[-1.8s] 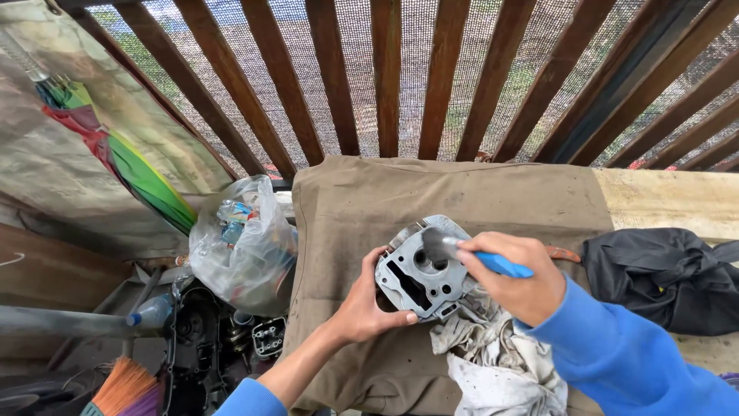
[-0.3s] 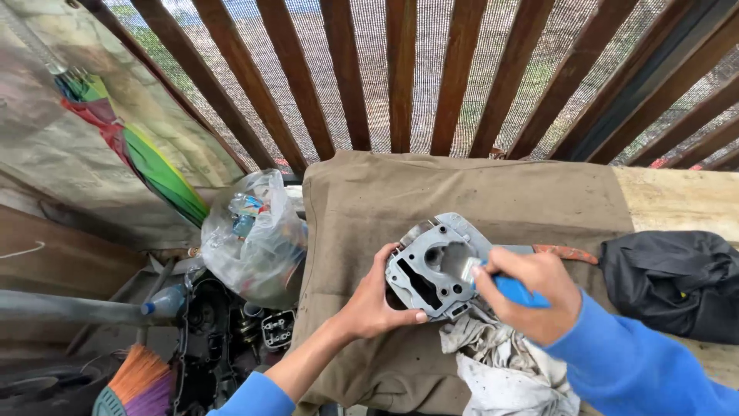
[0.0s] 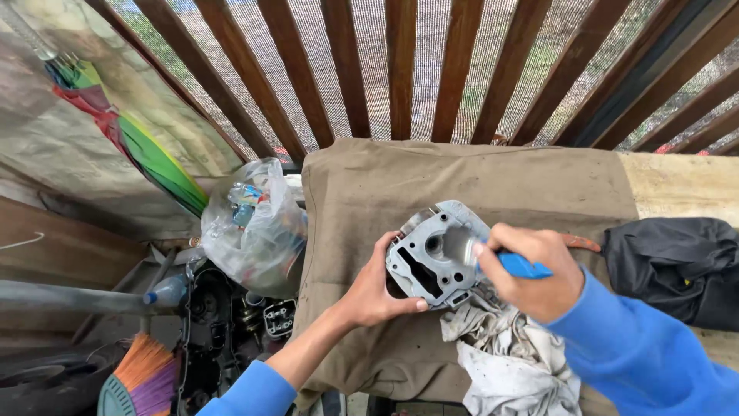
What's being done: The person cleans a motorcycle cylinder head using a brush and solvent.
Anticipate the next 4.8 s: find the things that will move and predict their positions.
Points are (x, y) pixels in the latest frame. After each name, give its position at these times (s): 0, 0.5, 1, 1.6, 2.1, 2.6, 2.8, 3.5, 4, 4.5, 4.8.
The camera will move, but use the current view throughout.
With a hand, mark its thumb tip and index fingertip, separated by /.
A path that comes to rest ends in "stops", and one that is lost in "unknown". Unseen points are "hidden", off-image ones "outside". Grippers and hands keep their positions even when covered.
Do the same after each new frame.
blue-handled paintbrush: (492, 257) (488, 254) (483, 271) (481, 273) (482, 280) (499, 264) (493, 251) (492, 260) (497, 240) (487, 254) (484, 256)
right hand: (478, 253)/(491, 257) (478, 254)/(486, 253) (472, 267)/(478, 270) (469, 273)/(473, 269) (471, 279)/(478, 278) (490, 261)/(496, 264) (484, 261)/(487, 248) (483, 266)/(487, 259) (499, 252)/(489, 233) (487, 263)/(479, 246) (482, 266)/(474, 250)

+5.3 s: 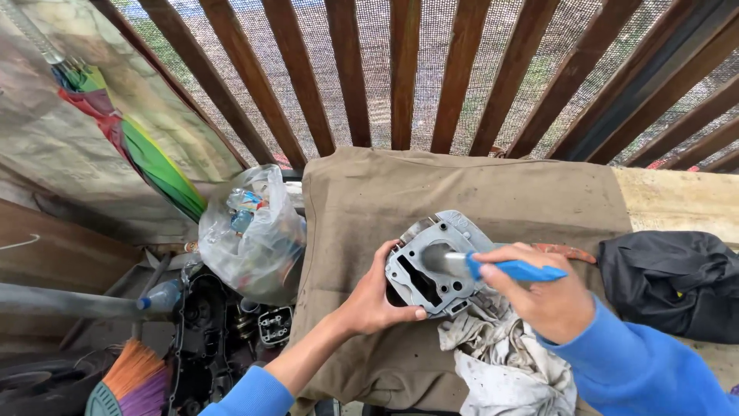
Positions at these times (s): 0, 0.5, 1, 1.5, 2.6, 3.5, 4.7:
blue-handled paintbrush: (488, 267) (483, 272) (491, 274) (478, 251) (448, 259) (462, 254) (471, 246)
right hand: (487, 275)/(479, 260) (482, 280)/(475, 268) (493, 283)/(485, 270) (476, 256)/(471, 249) (433, 257)/(441, 261) (451, 242)/(458, 255) (469, 234)/(476, 237)

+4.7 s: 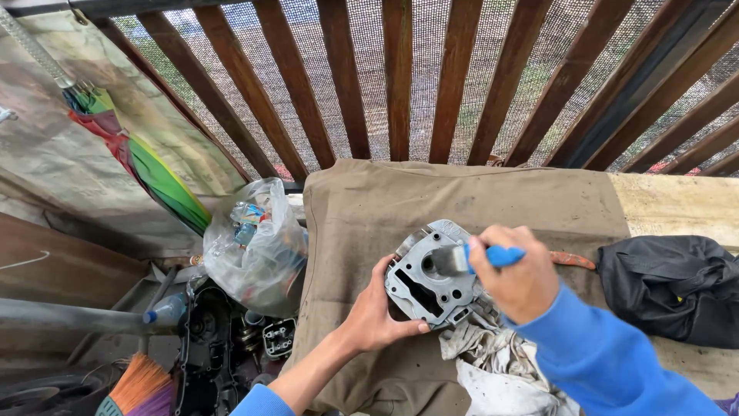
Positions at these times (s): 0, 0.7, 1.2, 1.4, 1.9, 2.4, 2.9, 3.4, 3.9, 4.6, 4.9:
blue-handled paintbrush: (473, 258) (462, 274) (482, 255) (481, 268) (466, 273) (478, 263) (468, 279) (462, 277) (481, 263) (475, 274) (478, 266)
right hand: (471, 246)/(478, 249) (460, 268)/(467, 272) (475, 258)/(474, 255) (473, 255)/(489, 272) (462, 266)/(472, 273) (474, 252)/(486, 263) (463, 270)/(472, 278) (455, 276)/(469, 280) (475, 256)/(484, 264) (477, 276)/(471, 262) (480, 262)/(476, 248)

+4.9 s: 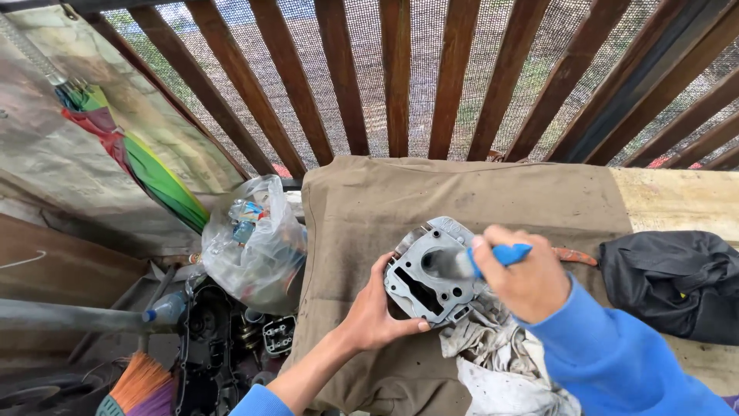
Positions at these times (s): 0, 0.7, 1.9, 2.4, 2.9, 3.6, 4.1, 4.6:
blue-handled paintbrush: (478, 261) (476, 276) (541, 264) (509, 265) (485, 276) (487, 262) (476, 275) (475, 285)
right hand: (480, 258)/(476, 243) (476, 272)/(481, 283) (546, 321)/(548, 306) (545, 292)/(543, 271) (485, 299)/(480, 274) (490, 279)/(485, 260) (480, 295)/(474, 280) (475, 300)/(471, 285)

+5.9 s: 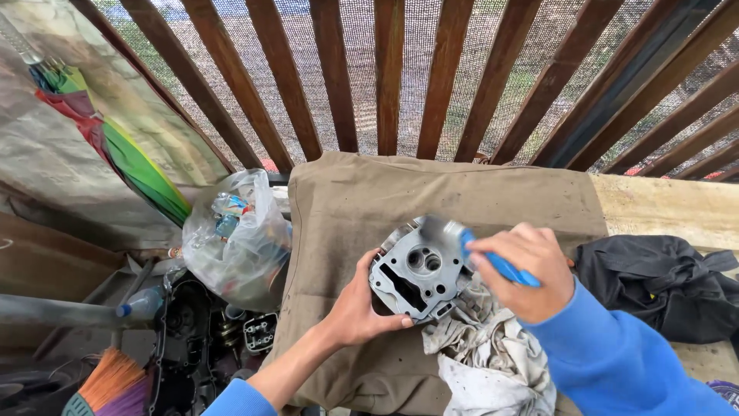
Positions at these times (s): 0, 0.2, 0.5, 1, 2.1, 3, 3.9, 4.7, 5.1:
blue-handled paintbrush: (476, 248) (484, 222) (471, 235) (520, 246) (509, 291) (507, 309) (526, 320) (493, 318) (464, 322)
left hand: (409, 323)/(377, 247) (408, 322)/(376, 247) (410, 322)/(378, 247) (410, 322)/(377, 247) (407, 320)/(375, 245) (406, 321)/(374, 244) (404, 318)/(378, 249) (426, 334)/(374, 282) (399, 321)/(365, 289)
right hand: (476, 262)/(471, 251) (484, 234)/(481, 222) (477, 237)/(472, 233) (512, 232)/(517, 237) (511, 306)/(514, 293) (522, 343)/(511, 314) (531, 339)/(526, 321) (497, 323)/(500, 320) (473, 348)/(471, 331)

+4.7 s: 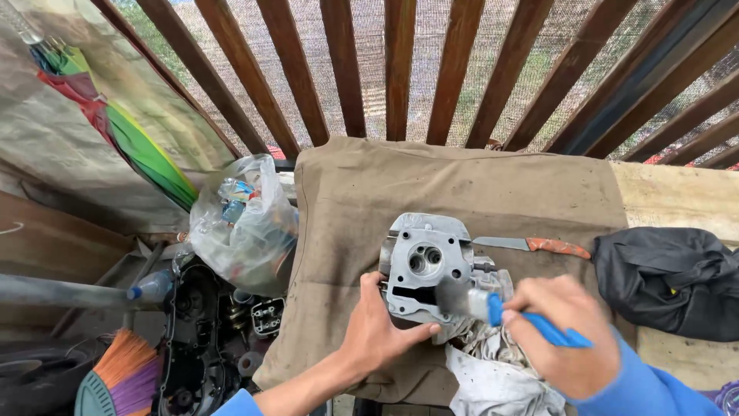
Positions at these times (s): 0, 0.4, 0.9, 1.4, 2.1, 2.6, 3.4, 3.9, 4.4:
blue-handled paintbrush: (506, 313) (475, 317) (470, 324) (476, 345) (461, 347) (459, 360) (473, 346) (465, 343) (455, 349)
left hand: (434, 328)/(381, 274) (406, 313)/(373, 280) (402, 306)/(383, 294) (402, 310)/(391, 290) (402, 313)/(396, 295) (407, 313)/(394, 298) (407, 309)/(394, 300) (404, 311)/(392, 302) (402, 310)/(397, 295)
right hand: (509, 319)/(512, 315) (484, 343)/(482, 326) (476, 344)/(477, 332) (499, 353)/(502, 346) (473, 382)/(469, 368) (468, 377)/(487, 395) (474, 371)/(476, 358) (471, 375)/(468, 351) (462, 374)/(461, 364)

